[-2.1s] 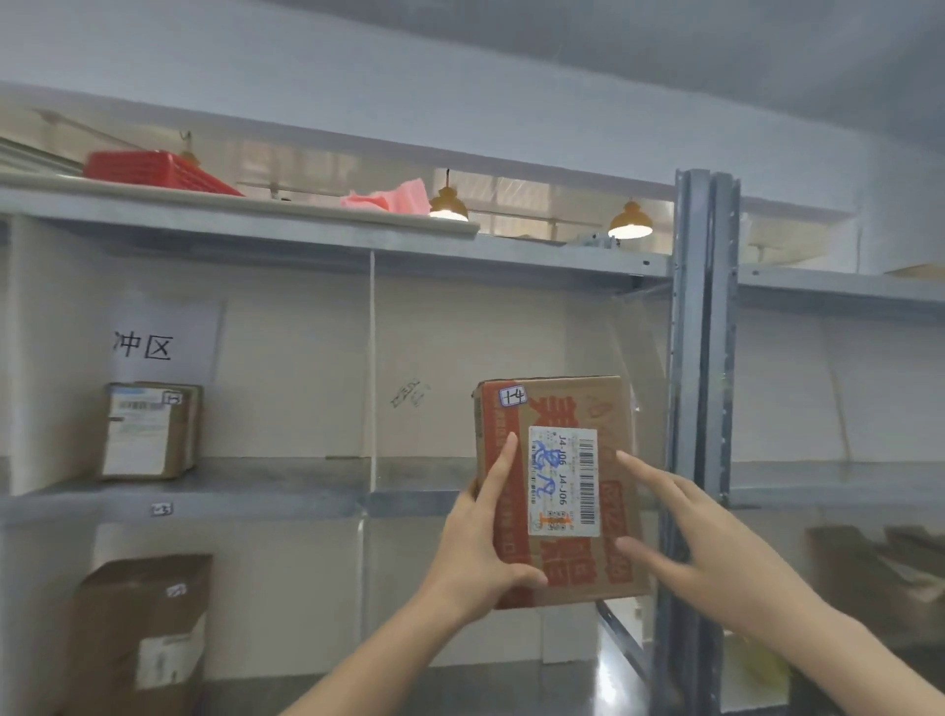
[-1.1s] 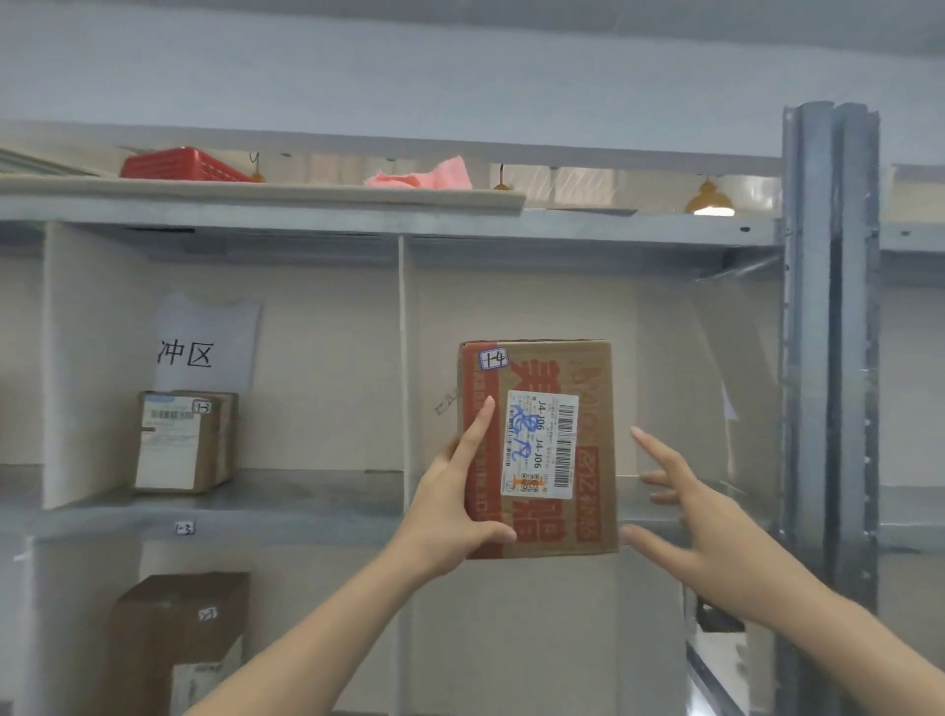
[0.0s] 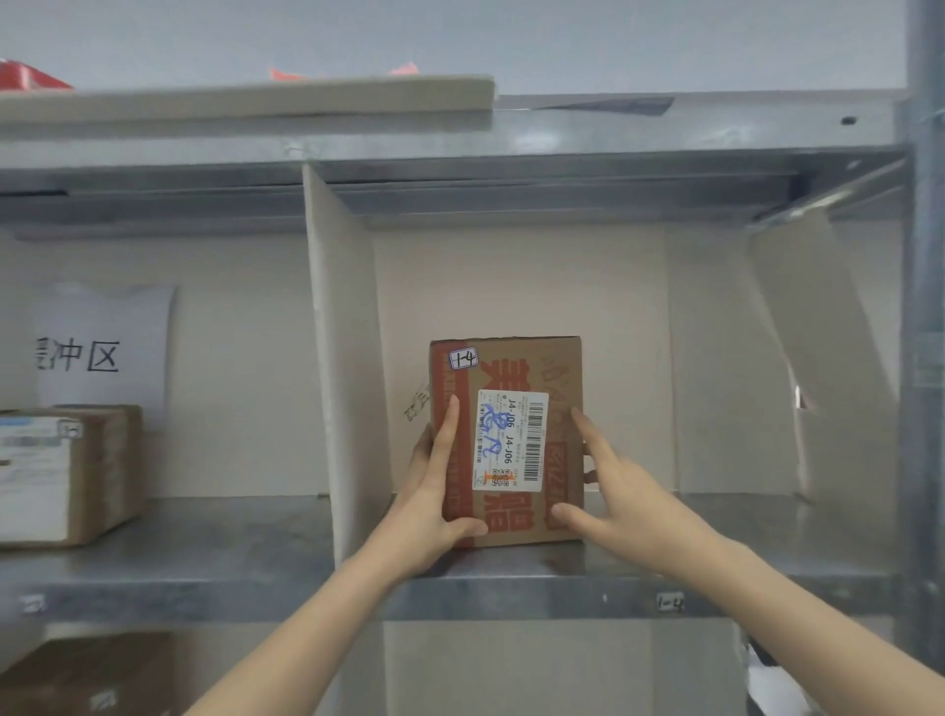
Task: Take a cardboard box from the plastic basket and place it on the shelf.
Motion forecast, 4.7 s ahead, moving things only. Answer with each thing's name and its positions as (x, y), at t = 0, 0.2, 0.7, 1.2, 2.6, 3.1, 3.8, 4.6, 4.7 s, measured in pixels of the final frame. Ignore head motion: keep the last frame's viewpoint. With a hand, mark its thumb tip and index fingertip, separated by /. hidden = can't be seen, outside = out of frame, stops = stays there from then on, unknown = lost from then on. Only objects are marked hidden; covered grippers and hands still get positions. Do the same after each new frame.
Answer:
left hand: (490, 522)/(451, 395) (491, 529)/(444, 397) (508, 507)/(458, 394) outside outside outside outside unknown
right hand: (548, 503)/(571, 399) (555, 501)/(576, 400) (605, 501)/(620, 409) outside outside outside unknown

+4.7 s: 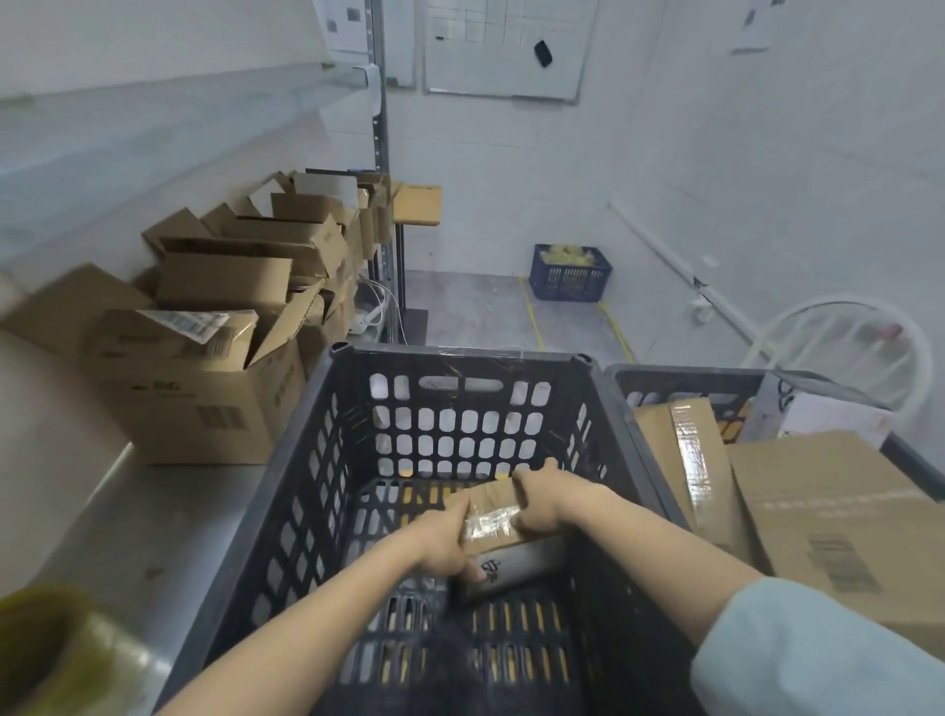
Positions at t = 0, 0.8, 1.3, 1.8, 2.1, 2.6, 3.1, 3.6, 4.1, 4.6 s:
small cardboard box marked 2-4: (503, 534) (499, 430) (555, 447) (574, 466) (572, 447) (556, 463) (516, 462) hidden hidden hidden
left hand: (478, 577)/(468, 484) (450, 441)/(450, 409) (516, 490)/(488, 379) (569, 572)/(526, 391) (591, 571)/(496, 366) (609, 582)/(482, 353) (546, 540)/(440, 326) unknown
right hand: (515, 516)/(518, 476) (530, 404)/(548, 318) (589, 408)/(599, 311) (592, 413)/(640, 310) (575, 509)/(641, 322) (587, 501)/(620, 338) (566, 486)/(570, 305) unknown

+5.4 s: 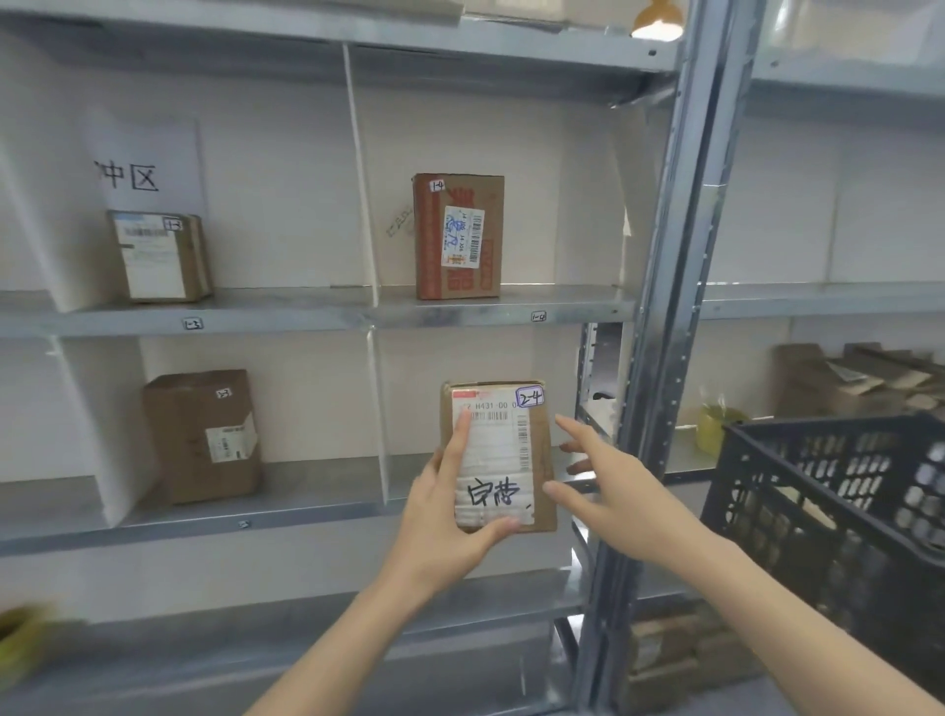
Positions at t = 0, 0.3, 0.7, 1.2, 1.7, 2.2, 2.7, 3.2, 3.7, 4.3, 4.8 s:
small cardboard box marked 2-4: (498, 458) (447, 452) (460, 418) (453, 412) (446, 436) (447, 442) (449, 435) (449, 435) hidden hidden hidden
left hand: (526, 517)/(466, 405) (469, 501)/(422, 412) (471, 454)/(441, 387) (462, 442)/(416, 394) (450, 464)/(417, 429) (446, 478)/(410, 433) (457, 440)/(451, 427) (686, 437)/(687, 426) (858, 425)/(850, 414) (847, 489)/(836, 482) (832, 504)/(818, 510)
right hand: (539, 482)/(552, 404) (505, 473)/(516, 416) (476, 454)/(487, 395) (473, 432)/(475, 398) (468, 454)/(469, 431) (469, 463)/(472, 437) (497, 420)/(499, 405) (739, 412)/(745, 400) (881, 429)/(887, 418) (820, 494)/(843, 514) (825, 506)/(825, 541)

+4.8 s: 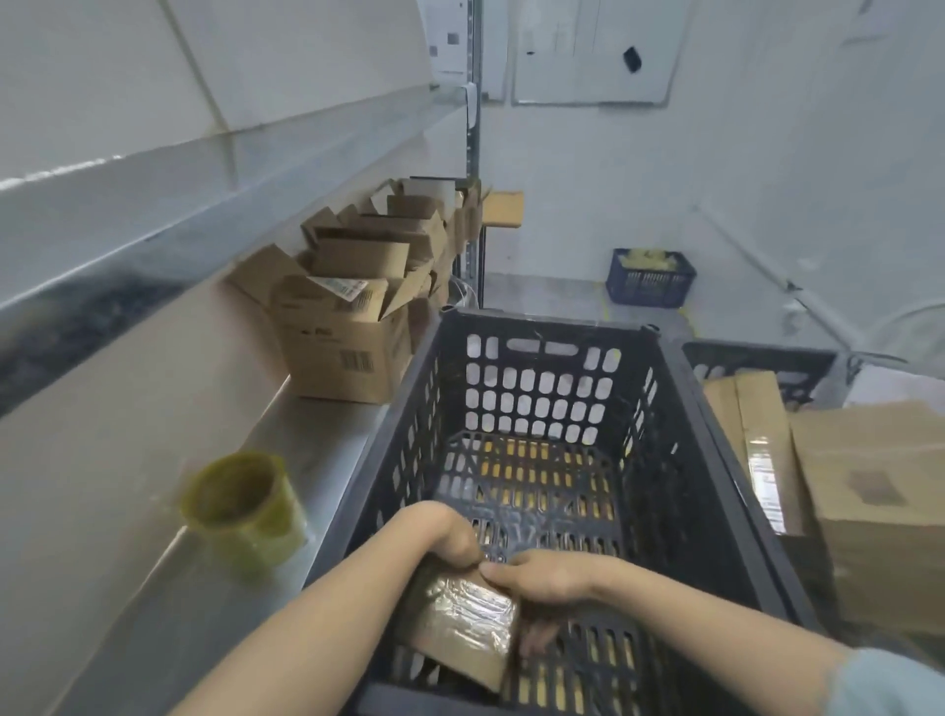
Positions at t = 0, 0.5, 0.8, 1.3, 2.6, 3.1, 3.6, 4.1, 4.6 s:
small cardboard box marked 2-2: (461, 620) (529, 443) (529, 429) (532, 427) (522, 421) (541, 348) (610, 311) hidden hidden
left hand: (481, 553)/(460, 554) (527, 455)/(503, 399) (526, 461)/(497, 386) (538, 476)/(508, 381) (522, 474)/(497, 376) (543, 405)/(504, 289) (592, 397)/(523, 190) unknown
right hand: (477, 566)/(499, 602) (541, 462)/(557, 400) (540, 462)/(560, 381) (547, 470)/(559, 387) (536, 459)/(553, 377) (592, 356)/(587, 295) (678, 320)/(669, 200) unknown

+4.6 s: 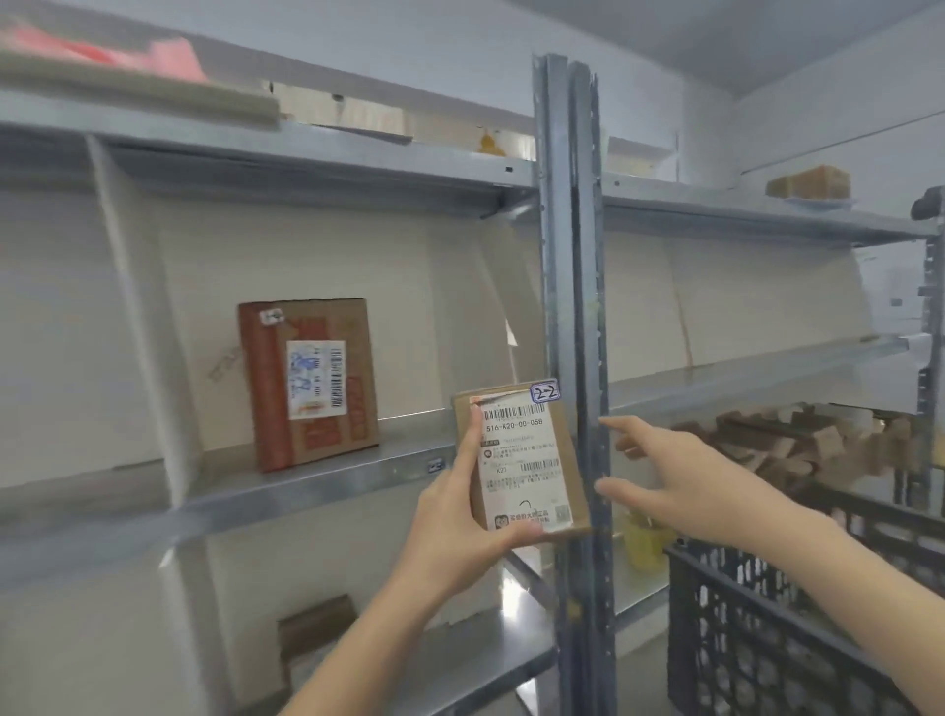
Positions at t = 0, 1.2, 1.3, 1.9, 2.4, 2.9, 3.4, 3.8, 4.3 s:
small cardboard box marked 2-2: (521, 464) hidden hidden hidden hidden hidden outside outside outside

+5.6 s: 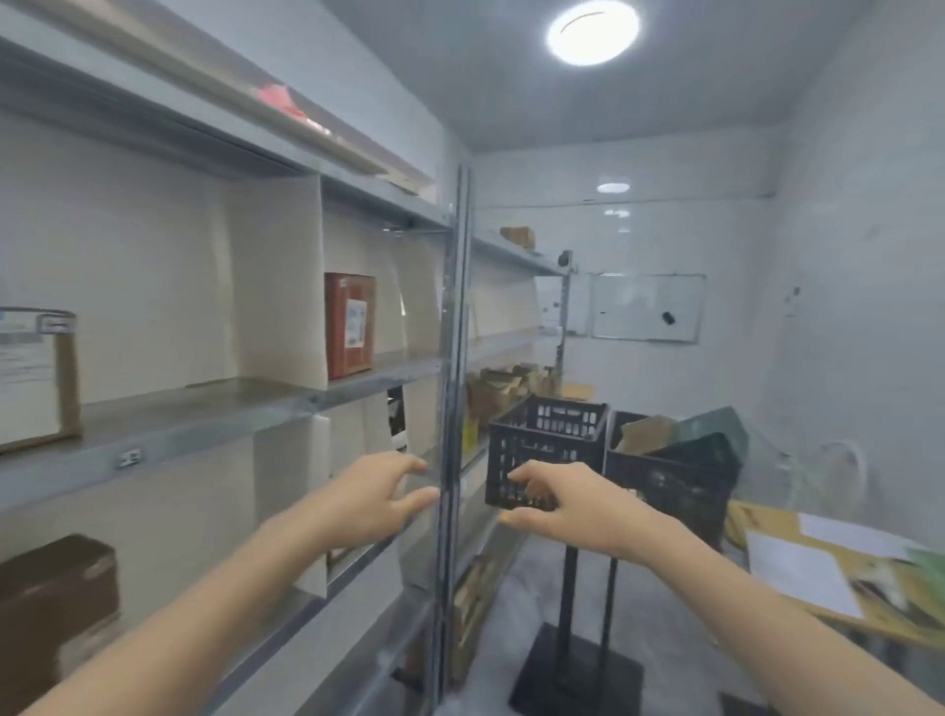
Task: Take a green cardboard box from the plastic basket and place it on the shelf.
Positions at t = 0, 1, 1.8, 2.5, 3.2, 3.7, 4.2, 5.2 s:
green cardboard box: (706, 441) (706, 441) (705, 435) (711, 430) (698, 393) (687, 382) (683, 384) (675, 395)
left hand: (442, 487)/(433, 462) (683, 404)/(689, 396) (699, 428)/(695, 410) (708, 436)/(706, 419) (693, 405)/(684, 381) (690, 374)/(679, 383) (687, 375)/(669, 369) (682, 380)/(664, 382)
right hand: (506, 510)/(504, 471) (711, 402)/(713, 391) (710, 420)/(717, 413) (719, 414)/(725, 399) (721, 386)/(724, 378) (700, 376)/(707, 368) (687, 381)/(696, 366) (668, 392)/(673, 381)

